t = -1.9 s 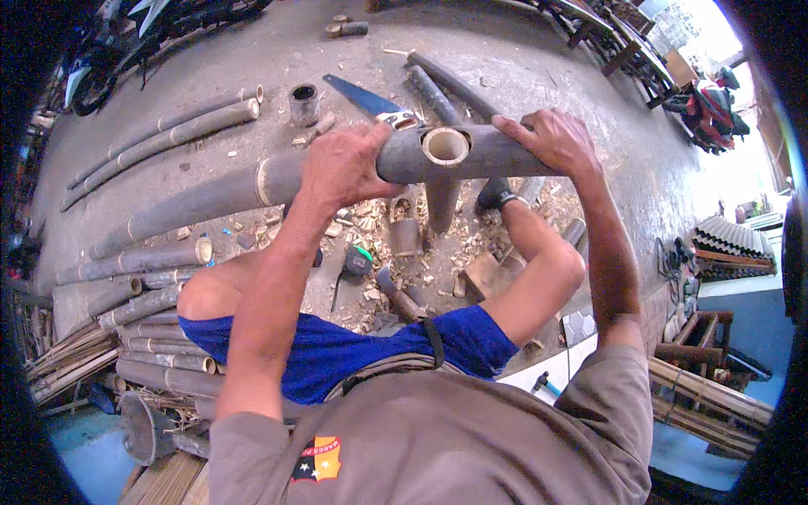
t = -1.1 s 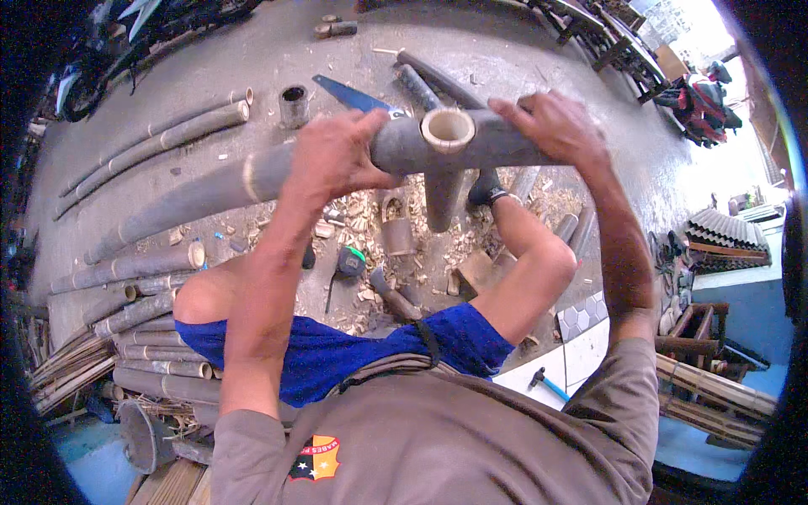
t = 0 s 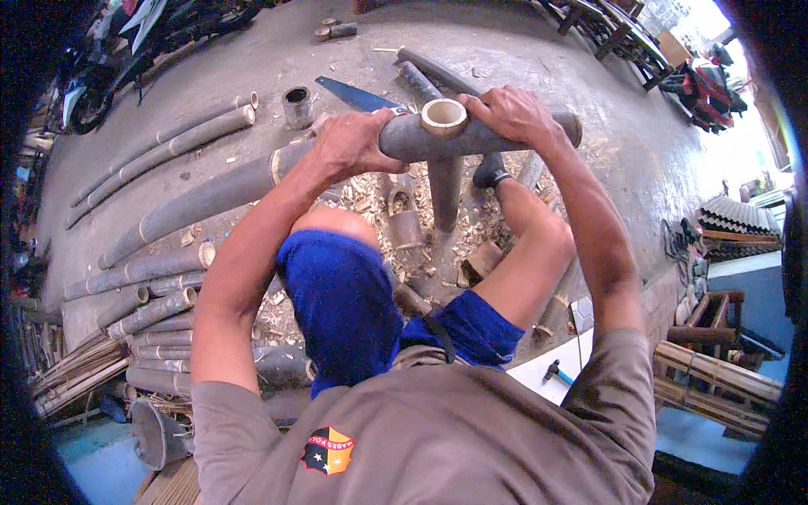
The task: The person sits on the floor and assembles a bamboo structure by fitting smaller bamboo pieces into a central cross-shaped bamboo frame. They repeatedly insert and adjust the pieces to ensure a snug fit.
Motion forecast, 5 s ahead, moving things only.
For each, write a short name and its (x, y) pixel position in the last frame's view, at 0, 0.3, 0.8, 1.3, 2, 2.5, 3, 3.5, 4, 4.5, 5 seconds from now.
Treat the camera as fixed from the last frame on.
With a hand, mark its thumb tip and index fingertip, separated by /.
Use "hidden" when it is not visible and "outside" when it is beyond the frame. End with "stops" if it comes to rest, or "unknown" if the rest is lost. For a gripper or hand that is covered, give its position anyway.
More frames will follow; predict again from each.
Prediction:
long bamboo pole with a hole: (278, 168) (213, 141) (265, 161) (283, 172) (258, 160) (280, 153) (264, 168) (284, 193) (282, 188) (272, 220) (293, 212)
short bamboo tube: (443, 181) (443, 125) (437, 167) (440, 184) (434, 164) (432, 161) (425, 201) (412, 234) (412, 231) (414, 174) (414, 160)
left hand: (401, 169)/(393, 121) (378, 137)/(368, 82) (386, 157)/(382, 110) (392, 176)/(388, 133) (385, 166)/(382, 120) (345, 158)/(349, 115) (342, 167)/(343, 137) (349, 202)/(344, 177) (351, 192)/(341, 168) (354, 212)/(337, 209) (380, 234)/(379, 202)
right hand: (474, 102)/(481, 99) (486, 56)/(468, 37) (474, 98)/(478, 90) (467, 112)/(490, 126) (460, 91)/(489, 111) (462, 169)/(484, 146) (420, 281)/(440, 264) (407, 291)/(427, 282) (419, 264)/(432, 244) (442, 144)/(423, 149) (422, 245)/(433, 208)

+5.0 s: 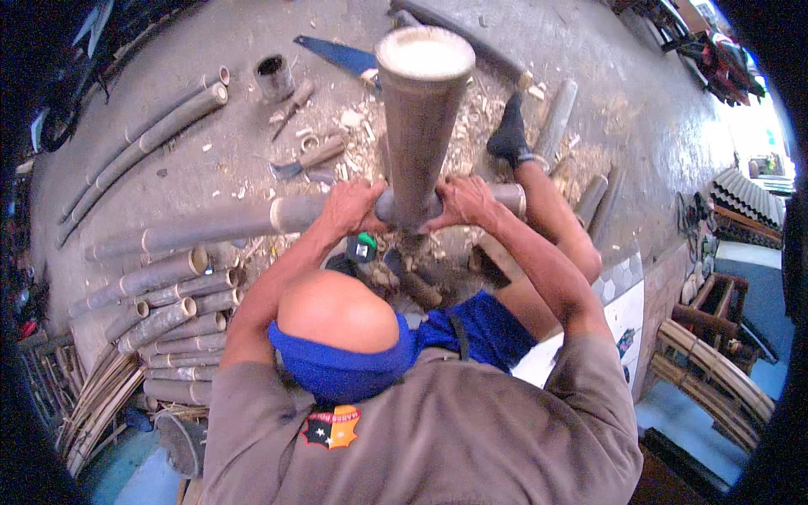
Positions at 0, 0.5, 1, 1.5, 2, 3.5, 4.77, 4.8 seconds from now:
long bamboo pole with a hole: (280, 215) (277, 217) (281, 223) (292, 215) (296, 211) (236, 217) (300, 203) (300, 203)
short bamboo tube: (418, 139) (434, 145) (433, 191) (439, 185) (453, 175) (435, 147) (437, 117) (432, 110)
left hand: (382, 229)/(378, 191) (392, 233)/(384, 196) (390, 239)/(385, 200) (390, 223)/(387, 188) (389, 222)/(387, 187) (324, 200)/(300, 176) (476, 143)/(436, 81) (477, 141)/(433, 78)
right hand: (431, 241)/(441, 194) (438, 237)/(452, 194) (437, 248)/(444, 194) (429, 225)/(435, 179) (429, 223)/(429, 178) (443, 108)/(456, 81) (435, 110)/(444, 47) (440, 112)/(443, 44)

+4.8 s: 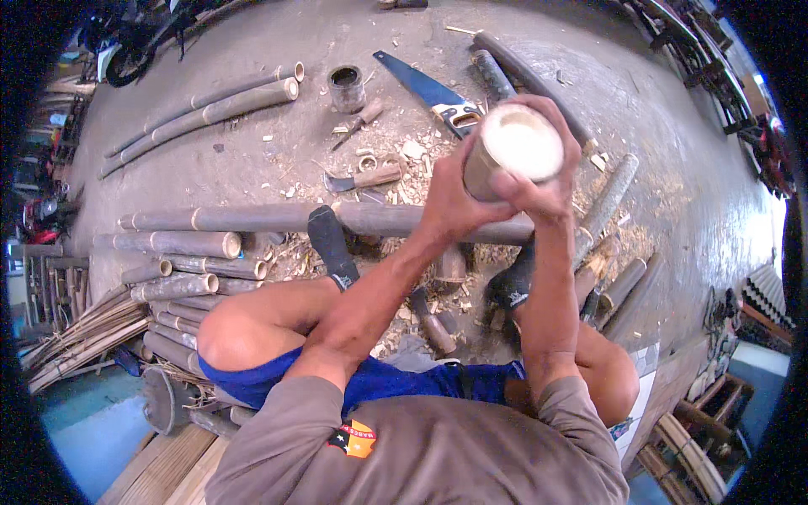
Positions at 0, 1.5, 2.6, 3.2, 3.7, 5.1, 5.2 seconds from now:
short bamboo tube: (484, 174) (409, 177) (298, 177) (307, 178) stops
wooden-handled carving knife: (433, 324) hidden (422, 310) (478, 258) (465, 256) (442, 253) (439, 249)
left hand: (523, 207)/(495, 131) (555, 229)/(534, 163) (344, 186)/(344, 154) (447, 238)/(435, 203) (460, 234)/(433, 209) (424, 238)/(435, 203) (422, 236)/(435, 203)
right hand: (492, 176)/(510, 102) (616, 196)/(583, 108) (422, 328)/(439, 314) (466, 263)/(467, 259) (453, 259)/(454, 262) (435, 274)/(443, 260) (428, 269)/(438, 256)

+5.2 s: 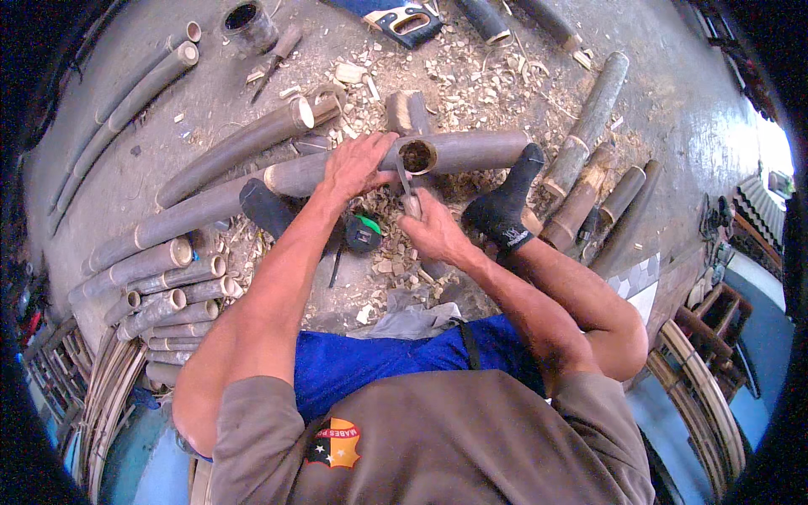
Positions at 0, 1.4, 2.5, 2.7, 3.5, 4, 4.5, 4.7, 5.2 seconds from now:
wooden-handled carving knife: (410, 197) (428, 195) (410, 190) (389, 199) (458, 184) (470, 67) (399, 117) (422, 109) (471, 142)
left hand: (386, 178)/(394, 135) (415, 175)/(389, 142) (394, 182)/(373, 146) (386, 176)/(372, 145) (396, 184)/(373, 144) (468, 71)/(456, 67) (361, 100)/(402, 102) (391, 83)/(420, 101) (479, 116)/(479, 126)
right hand: (402, 222)/(410, 200) (413, 202)/(419, 192) (398, 202)/(402, 193) (379, 173)/(379, 176) (440, 181)/(451, 165) (475, 57)/(467, 56) (345, 94)/(353, 95) (379, 75)/(388, 80) (483, 89)/(474, 98)

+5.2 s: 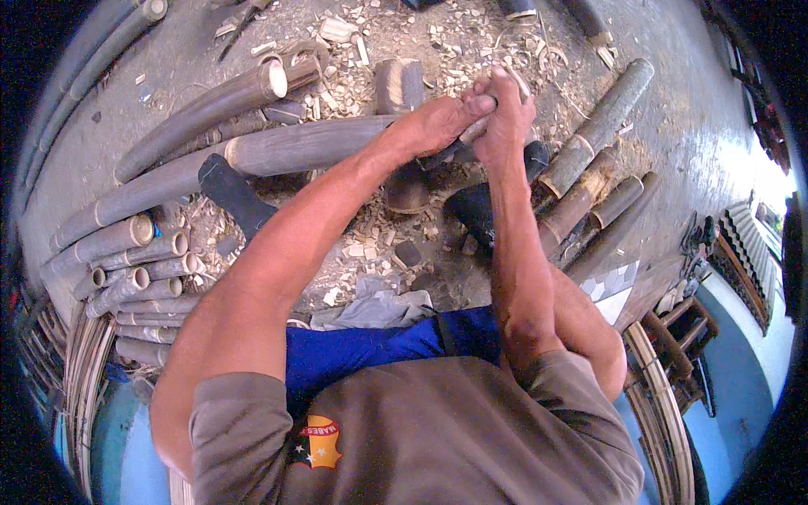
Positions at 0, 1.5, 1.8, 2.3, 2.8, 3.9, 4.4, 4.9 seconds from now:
wooden-handled carving knife: (471, 131) (377, 97) (425, 99) (475, 140) (367, 102) (518, 137) (507, 154) (495, 146)
left hand: (487, 105)/(482, 111) (337, 70)/(378, 61) (407, 52)/(428, 77) (477, 113)/(471, 117) (353, 85)/(374, 103) (381, 146)/(368, 104) (350, 161)/(347, 108) (347, 160)/(348, 109)
right hand: (499, 75)/(485, 82) (332, 56)/(335, 43) (394, 42)/(400, 46) (503, 97)/(499, 98) (307, 69)/(308, 73) (565, 87)/(552, 93) (543, 89)/(532, 88) (516, 77)/(509, 65)

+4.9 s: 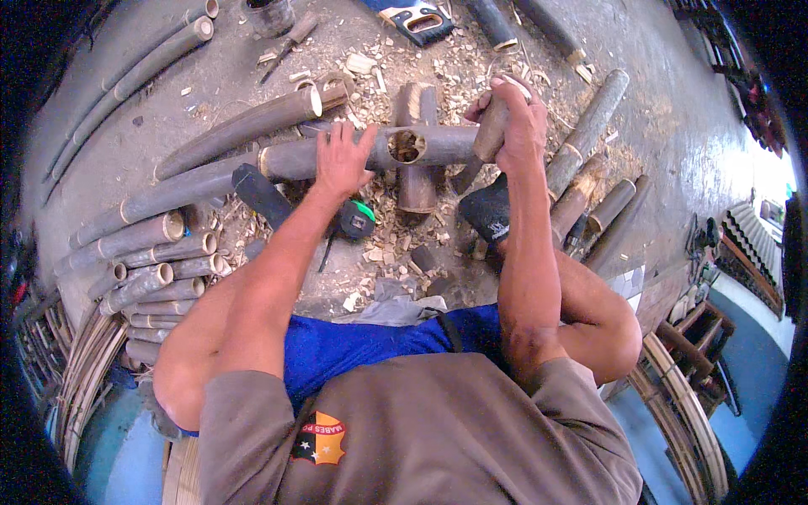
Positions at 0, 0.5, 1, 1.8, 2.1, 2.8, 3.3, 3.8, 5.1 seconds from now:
wooden-handled carving knife: (487, 139) (410, 103) (431, 122) (394, 112) (358, 138) (472, 78) (414, 191) (435, 172) (398, 256)
left hand: (369, 173)/(370, 127) (380, 87)/(383, 85) (417, 76)/(430, 91) (390, 81)/(374, 86) (351, 128)/(323, 134) (451, 47)/(460, 63) (394, 166)/(382, 121) (420, 152)/(380, 125) (268, 137)/(269, 98)
right hand: (496, 82)/(491, 77) (385, 58)/(392, 49) (404, 66)/(411, 69) (368, 61)/(365, 62) (305, 129)/(301, 126) (472, 76)/(483, 53) (398, 201)/(406, 191) (427, 189)/(438, 180) (395, 273)/(410, 258)

